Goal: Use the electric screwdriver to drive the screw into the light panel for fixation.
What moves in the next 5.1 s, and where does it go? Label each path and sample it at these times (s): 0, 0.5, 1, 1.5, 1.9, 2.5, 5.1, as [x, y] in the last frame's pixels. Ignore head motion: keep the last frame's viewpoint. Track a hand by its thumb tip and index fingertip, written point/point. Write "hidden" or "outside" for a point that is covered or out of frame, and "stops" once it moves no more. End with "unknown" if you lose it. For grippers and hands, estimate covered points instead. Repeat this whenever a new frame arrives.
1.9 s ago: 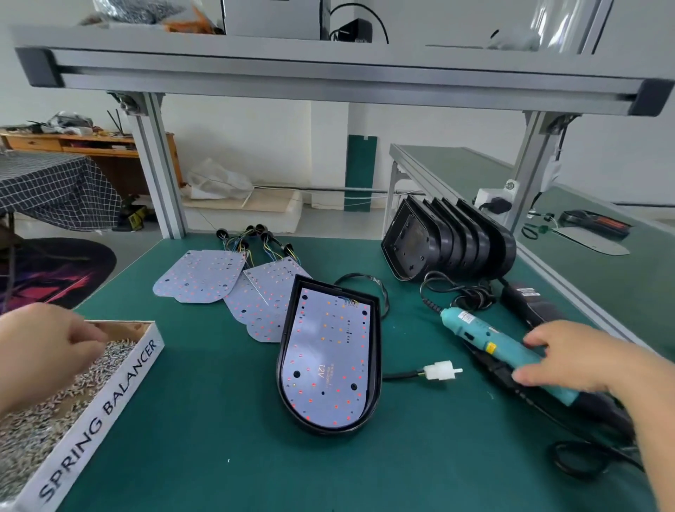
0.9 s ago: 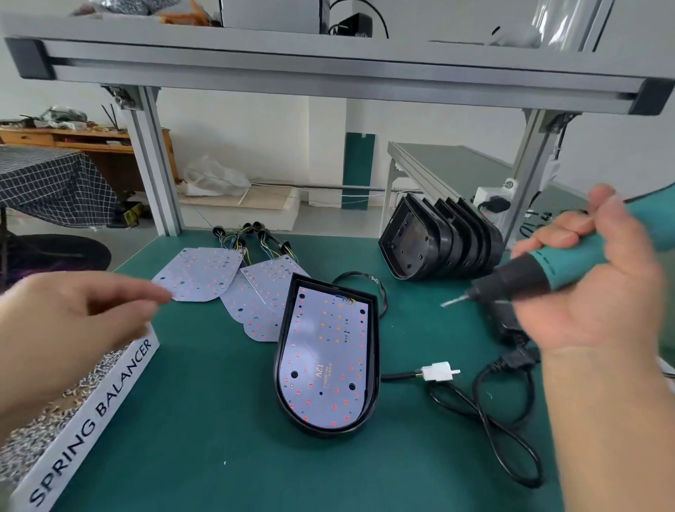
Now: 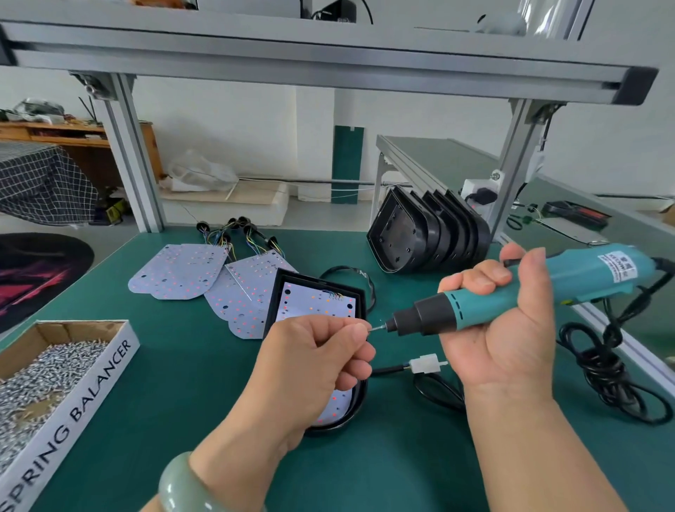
teal electric screwdriver: [522, 290] [525, 293] [529, 294] [539, 296] [518, 282] [472, 259] [533, 299]
black housing with fitted light panel: [322, 308] [322, 308] [322, 308] [322, 308] [330, 361] stops
left hand: [359, 324]/[370, 335] [364, 320]/[370, 335] [362, 321]/[377, 322] [296, 275]/[287, 266] [334, 342]/[310, 344] [330, 339]/[303, 340] unknown
right hand: [534, 249]/[511, 255] [528, 252]/[512, 257] [530, 252]/[514, 257] [533, 252]/[522, 261] [475, 245]/[484, 254] [429, 241]/[440, 244] [499, 257]/[500, 275]

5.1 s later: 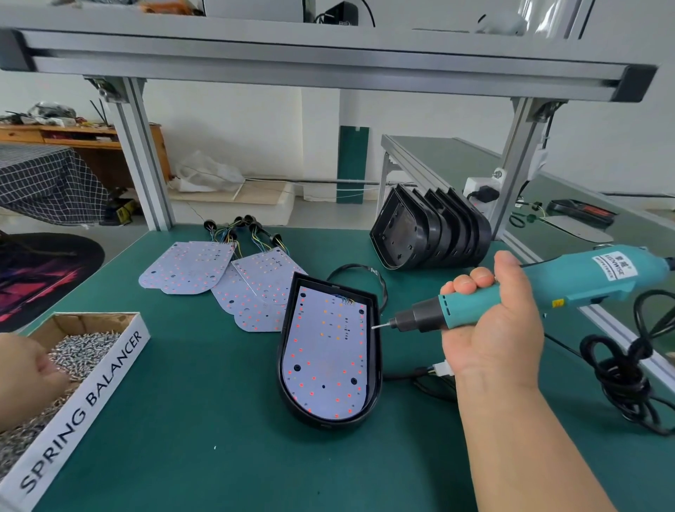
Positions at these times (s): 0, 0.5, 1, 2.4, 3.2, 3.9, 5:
teal electric screwdriver: [527, 291] [527, 289] [529, 289] [513, 296] [504, 290] [436, 286] [517, 282]
small silver screw: hidden hidden hidden [368, 315] [351, 344] [327, 384] [324, 387]
right hand: [495, 251]/[496, 268] [495, 251]/[501, 267] [496, 249]/[500, 264] [512, 251]/[508, 261] [470, 250]/[479, 265] [385, 274]/[392, 272] [472, 247]/[479, 258]

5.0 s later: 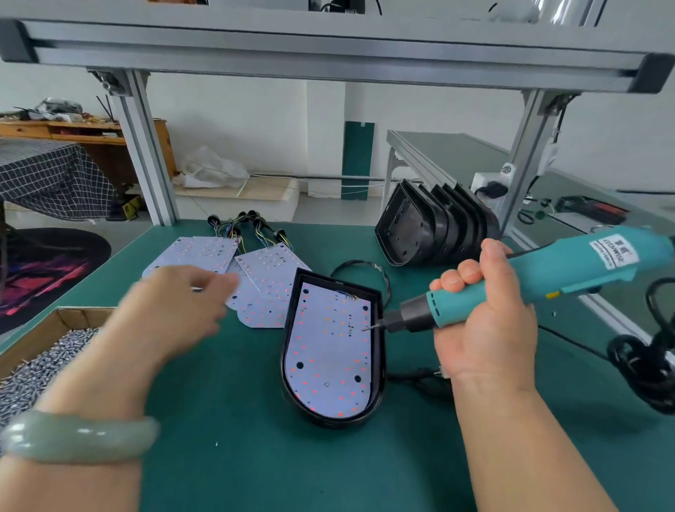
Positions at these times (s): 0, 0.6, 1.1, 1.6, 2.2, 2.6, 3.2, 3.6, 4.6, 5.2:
teal electric screwdriver: [527, 279] [534, 286] [532, 287] [531, 292] [527, 292] [524, 295] [531, 296] [528, 296] [514, 279] [412, 224]
small silver screw: hidden hidden hidden hidden [366, 310] [370, 302] [373, 304] [378, 309] [352, 314] [317, 299]
right hand: [481, 242]/[488, 253] [486, 247]/[494, 260] [494, 249]/[499, 265] [512, 248]/[513, 265] [513, 248]/[511, 261] [514, 248]/[510, 259] [522, 247]/[518, 260] [518, 249]/[516, 263] [484, 235]/[487, 253] [377, 208]/[388, 214]

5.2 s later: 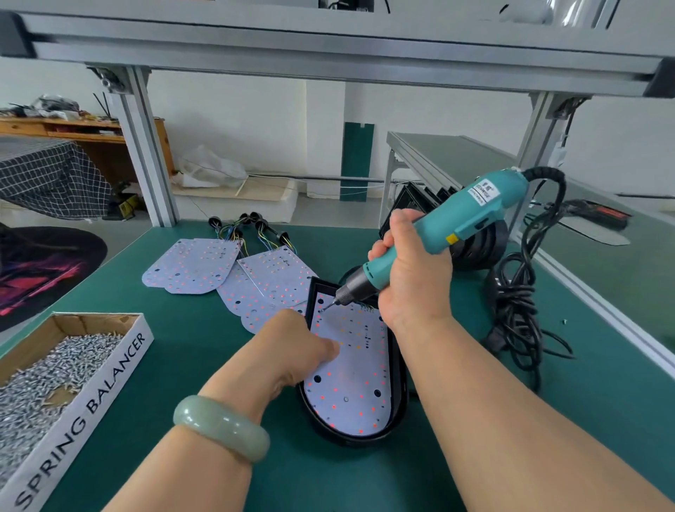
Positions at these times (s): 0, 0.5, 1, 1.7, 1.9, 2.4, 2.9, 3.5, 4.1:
teal electric screwdriver: [435, 232] [430, 225] [398, 205] [451, 199] [520, 216] [587, 343] [580, 361] stops
black housing with fitted light panel: [352, 361] [355, 360] [355, 360] [353, 362] [351, 362] [350, 362] [345, 353] [397, 309] hidden
left hand: [332, 342]/[317, 349] [334, 341]/[320, 342] [328, 342]/[313, 347] [331, 346]/[330, 353] [331, 346]/[332, 354] [332, 346]/[330, 350] [333, 334]/[348, 336] [295, 272]/[311, 296] unknown
right hand: [389, 213]/[401, 219] [389, 208]/[397, 214] [346, 206]/[363, 213] [402, 174]/[412, 189] [484, 190]/[488, 207] [560, 352]/[569, 327] [378, 311]/[362, 336] [411, 321]/[394, 301] unknown

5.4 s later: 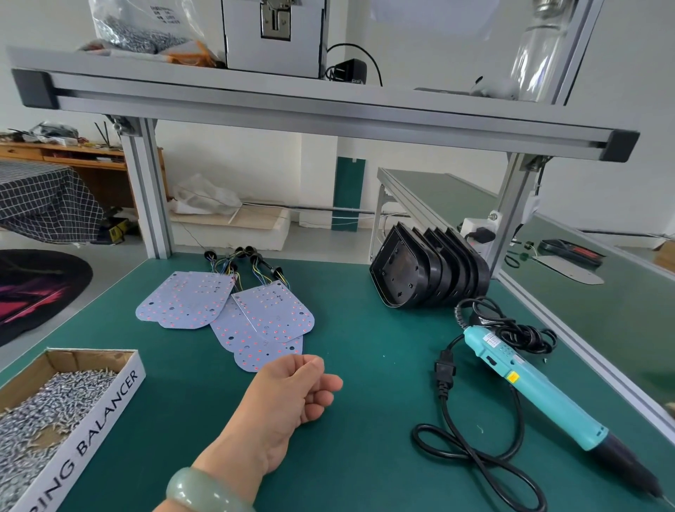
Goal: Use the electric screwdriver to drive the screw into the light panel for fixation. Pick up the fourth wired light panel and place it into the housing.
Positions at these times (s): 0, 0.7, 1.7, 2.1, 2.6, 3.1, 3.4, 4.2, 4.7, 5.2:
empty black housing: [401, 267] [401, 267] [378, 344] [379, 344] [397, 386] [397, 386] [397, 386] [397, 386] [397, 386] [399, 357]
wired white LED light panel: [272, 311] [272, 311] [277, 322] [257, 344] [342, 328] [420, 286] [406, 307] [318, 371] [302, 359] [295, 326]

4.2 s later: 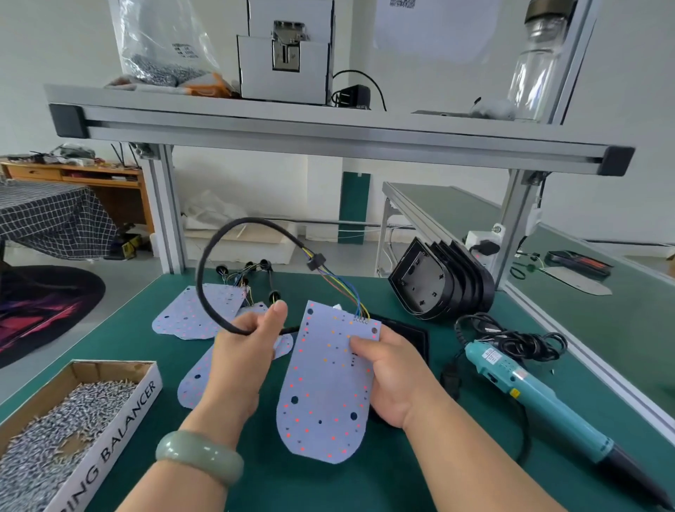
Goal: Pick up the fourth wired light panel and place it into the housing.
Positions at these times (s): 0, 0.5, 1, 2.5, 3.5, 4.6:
empty black housing: [411, 338] [411, 338] [403, 366] [421, 327] [401, 344] [324, 346]
wired white LED light panel: [328, 380] [313, 369] [308, 337] [304, 360] [347, 363] [280, 342]
left hand: [277, 301]/[268, 333] [296, 334]/[309, 347] [276, 311]/[301, 311] [282, 315]/[302, 327] [339, 350]/[338, 332] [274, 309]/[290, 336]
right hand: [342, 341]/[331, 326] [370, 325]/[382, 309] [444, 362]/[448, 346] [447, 330]/[460, 298] [412, 341]/[419, 311] [408, 338]/[450, 357]

